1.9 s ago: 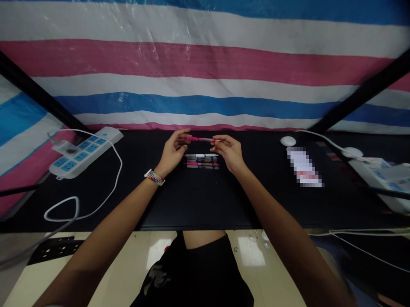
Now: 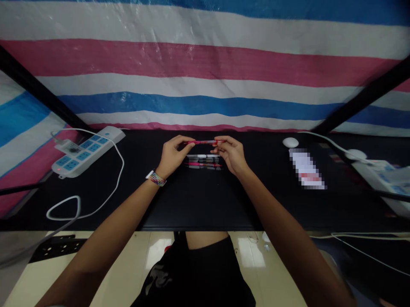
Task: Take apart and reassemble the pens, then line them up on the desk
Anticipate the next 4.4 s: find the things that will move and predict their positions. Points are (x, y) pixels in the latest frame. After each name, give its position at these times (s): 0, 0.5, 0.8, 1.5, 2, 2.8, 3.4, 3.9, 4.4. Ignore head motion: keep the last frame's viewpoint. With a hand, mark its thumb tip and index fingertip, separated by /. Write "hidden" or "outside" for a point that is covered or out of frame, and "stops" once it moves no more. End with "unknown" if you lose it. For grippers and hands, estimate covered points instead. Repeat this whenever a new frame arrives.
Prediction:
right hand: (217, 142)/(216, 139) (223, 137)/(210, 135) stops

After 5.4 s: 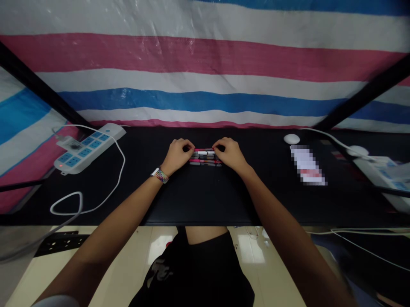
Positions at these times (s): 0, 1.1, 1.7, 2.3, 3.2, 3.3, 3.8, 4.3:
red pen with clear barrel: (204, 150) (204, 150) (196, 151) (204, 151) (200, 150) (201, 150) stops
black pen with clear barrel: (205, 165) (205, 164) (197, 164) (198, 166) (206, 156) (206, 153) (202, 140) (202, 140)
red pen with clear barrel: (205, 160) (205, 161) (197, 161) (197, 160) (199, 161) (204, 162) stops
dark pen with gray cap: (205, 157) (205, 157) (196, 157) hidden hidden hidden (204, 158) (204, 158)
left hand: (192, 149)/(195, 150) (191, 138)/(197, 143) (188, 138)/(195, 143) (187, 136)/(194, 143) (196, 139)/(200, 144) (203, 145)/(202, 151) (193, 134)/(191, 141) (191, 133)/(190, 145)
right hand: (215, 148)/(211, 151) (215, 140)/(210, 142) (200, 161)/(198, 166) (197, 167)/(193, 170) (204, 159)/(204, 160) (207, 154)/(208, 156) (216, 138)/(215, 139) (214, 138)/(213, 138)

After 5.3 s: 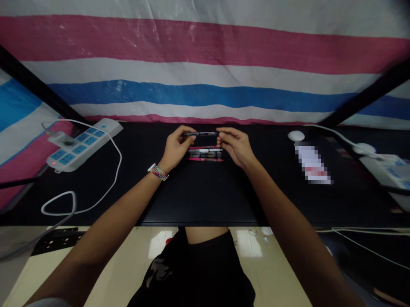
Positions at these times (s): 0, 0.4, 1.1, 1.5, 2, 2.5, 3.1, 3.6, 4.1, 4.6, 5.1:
left hand: (196, 137)/(196, 132) (195, 138)/(195, 134) (192, 130)/(189, 145) (190, 127)/(190, 132) (187, 126)/(183, 144) (184, 130)/(184, 126) (190, 131)/(189, 134) (192, 132)/(191, 132) (187, 130)/(191, 131) (190, 130)/(189, 143) (194, 133)/(189, 140)
right hand: (218, 134)/(218, 130) (218, 136)/(217, 131) (215, 137)/(216, 134) (217, 134)/(219, 132) (219, 133)/(221, 131) (227, 129)/(228, 127) (218, 136)/(219, 133) stops

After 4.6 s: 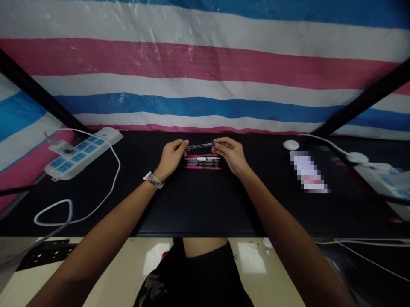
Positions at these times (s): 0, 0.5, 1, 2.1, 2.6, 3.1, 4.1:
left hand: (188, 139)/(187, 151) (192, 142)/(187, 149) (192, 141)/(189, 141) (192, 142)/(192, 154) (197, 149)/(195, 148) (195, 146)/(192, 151) (197, 149)/(194, 147)
right hand: (214, 144)/(214, 141) (214, 142)/(215, 141) (224, 139)/(213, 137) (213, 141)/(211, 141) (217, 140)/(213, 141) (214, 141)/(212, 140) (222, 142)/(214, 137)

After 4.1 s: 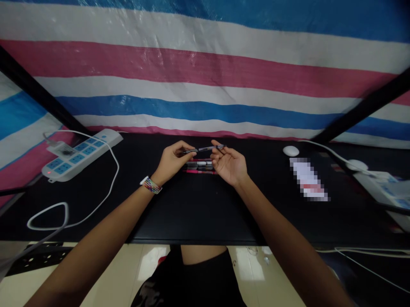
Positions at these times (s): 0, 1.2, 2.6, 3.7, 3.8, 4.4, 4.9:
black pen with clear barrel: (202, 149) (204, 151) (202, 156) (203, 157) (203, 157) (203, 158) (193, 158)
dark pen with gray cap: (202, 168) (202, 168) (202, 168) (202, 168) (203, 168) (203, 169) (193, 168)
left hand: (197, 153)/(194, 151) (198, 154)/(198, 153) (188, 156)/(194, 156) (187, 144)/(194, 146) (188, 144)/(195, 147) (189, 147)/(195, 151) (182, 141)/(193, 149)
right hand: (222, 146)/(214, 142) (213, 144)/(210, 146) (216, 156)/(209, 155) (217, 150)/(212, 145) (216, 151)/(211, 145) (214, 154)/(207, 151) (197, 170)/(195, 177)

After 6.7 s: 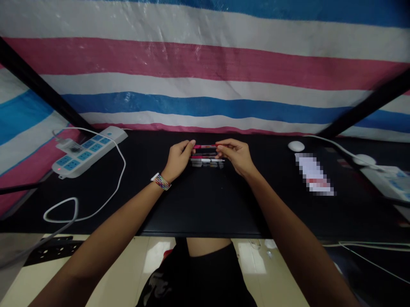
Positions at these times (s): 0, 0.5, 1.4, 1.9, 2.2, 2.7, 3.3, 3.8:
red pen with clear barrel: (206, 147) (206, 146) (208, 142) (208, 138) (208, 138) (207, 144) stops
left hand: (196, 141)/(195, 153) (194, 138)/(193, 156) (200, 144)/(194, 143) (190, 139)/(190, 135) (189, 139)/(190, 136) (194, 138)/(192, 149) (192, 137)/(195, 140) (195, 144)/(195, 135)
right hand: (217, 146)/(217, 143) (218, 144)/(218, 143) (222, 141)/(222, 140) (228, 140)/(229, 137) (230, 139)/(231, 137) (218, 145)/(218, 142) stops

